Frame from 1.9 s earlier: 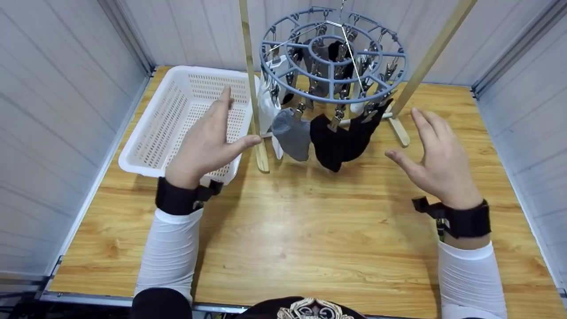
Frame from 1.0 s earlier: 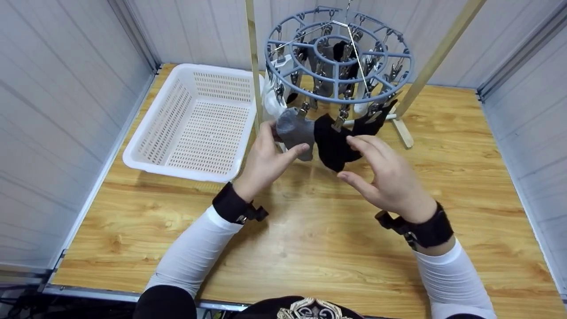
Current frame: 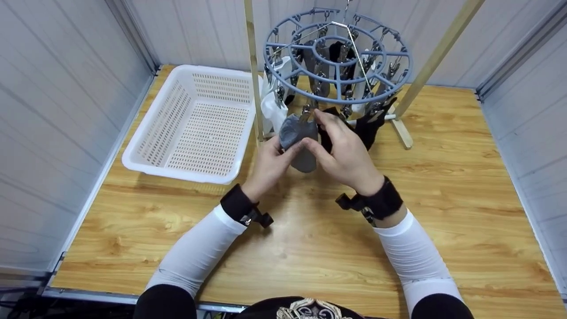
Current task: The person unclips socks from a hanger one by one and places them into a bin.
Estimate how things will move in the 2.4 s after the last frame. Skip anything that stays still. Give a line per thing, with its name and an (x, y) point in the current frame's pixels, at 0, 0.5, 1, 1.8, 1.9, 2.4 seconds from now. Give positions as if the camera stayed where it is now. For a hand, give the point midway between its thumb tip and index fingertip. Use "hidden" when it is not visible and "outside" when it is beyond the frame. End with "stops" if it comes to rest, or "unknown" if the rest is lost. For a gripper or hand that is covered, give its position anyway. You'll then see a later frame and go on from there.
gray sock: (299, 142) (302, 147) (302, 149) (301, 152) (299, 153) (281, 163)
left hand: (301, 138) (303, 140) (303, 138) (301, 139) (301, 141) (288, 148)
right hand: (307, 123) (306, 111) (305, 108) (311, 107) stops

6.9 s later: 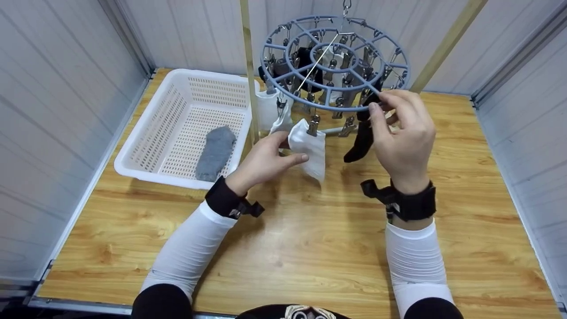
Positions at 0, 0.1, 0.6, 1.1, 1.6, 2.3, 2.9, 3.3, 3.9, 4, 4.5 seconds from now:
white sock: (309, 150) (309, 150) (310, 156) (309, 159) (309, 162) (310, 166) (306, 164) (305, 163) (303, 165) (303, 164) (298, 167)
left hand: (299, 150) (298, 150) (302, 151) (304, 150) (305, 151) (306, 154) (303, 153) (303, 153) (301, 155) (301, 155) (294, 160)
right hand: (373, 98) (372, 98) (375, 98) (348, 115) (316, 125) (308, 125) (312, 129) (311, 129) (319, 124) (320, 123) (325, 121)

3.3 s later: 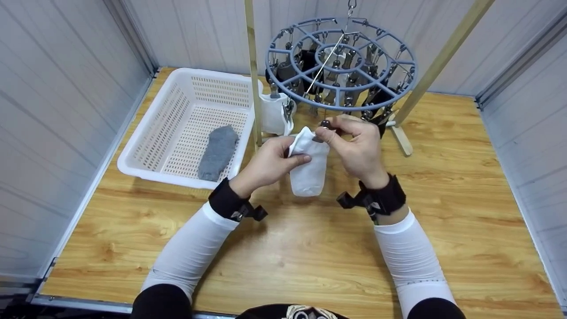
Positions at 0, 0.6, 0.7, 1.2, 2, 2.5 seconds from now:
white sock: (308, 163) (307, 165) (306, 164) (302, 167) (291, 166) (277, 154)
left hand: (307, 153) (305, 155) (304, 155) (298, 160) (287, 161) (273, 148)
right hand: (315, 128) (323, 123) (324, 122) (329, 120) (338, 123) (369, 102)

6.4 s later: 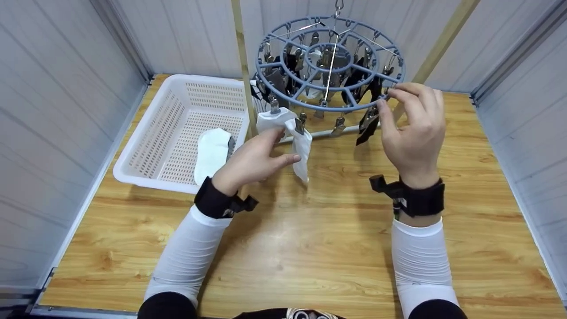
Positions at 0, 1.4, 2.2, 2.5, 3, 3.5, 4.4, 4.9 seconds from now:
white sock: (301, 153) (306, 155) (309, 162) (309, 162) (309, 166) (312, 168) (309, 165) (308, 165)
left hand: (292, 139) (301, 149) (304, 150) (304, 151) (308, 152) (308, 155) stops
right hand: (382, 94) (369, 99) (381, 98) (336, 137) (312, 137) (309, 126) stops

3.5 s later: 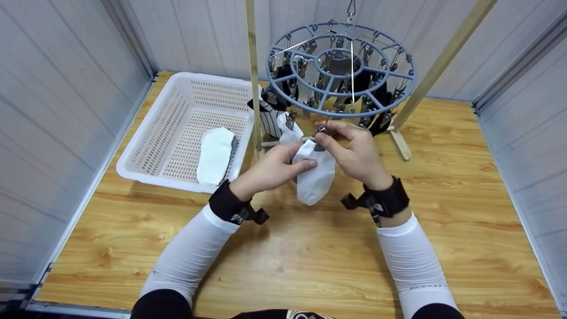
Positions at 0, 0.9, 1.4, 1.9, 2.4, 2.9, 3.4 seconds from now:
white sock: (315, 172) (312, 169) (311, 168) (308, 170) (302, 165) (295, 158) (289, 153)
left hand: (312, 159) (309, 158) (308, 158) (304, 160) (298, 154) (294, 147) (286, 142)
right hand: (315, 130) (317, 132) (317, 134) (323, 130) (330, 125) (346, 127) (363, 111)

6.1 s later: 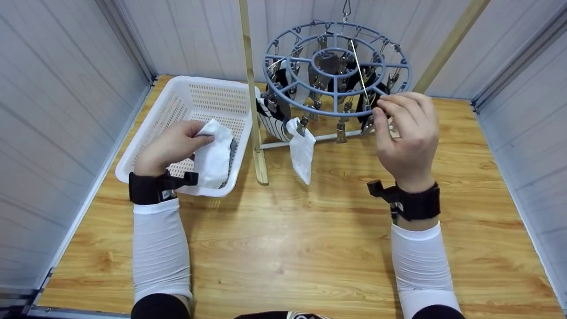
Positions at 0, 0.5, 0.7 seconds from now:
left hand: (210, 139) (208, 121) (210, 122)

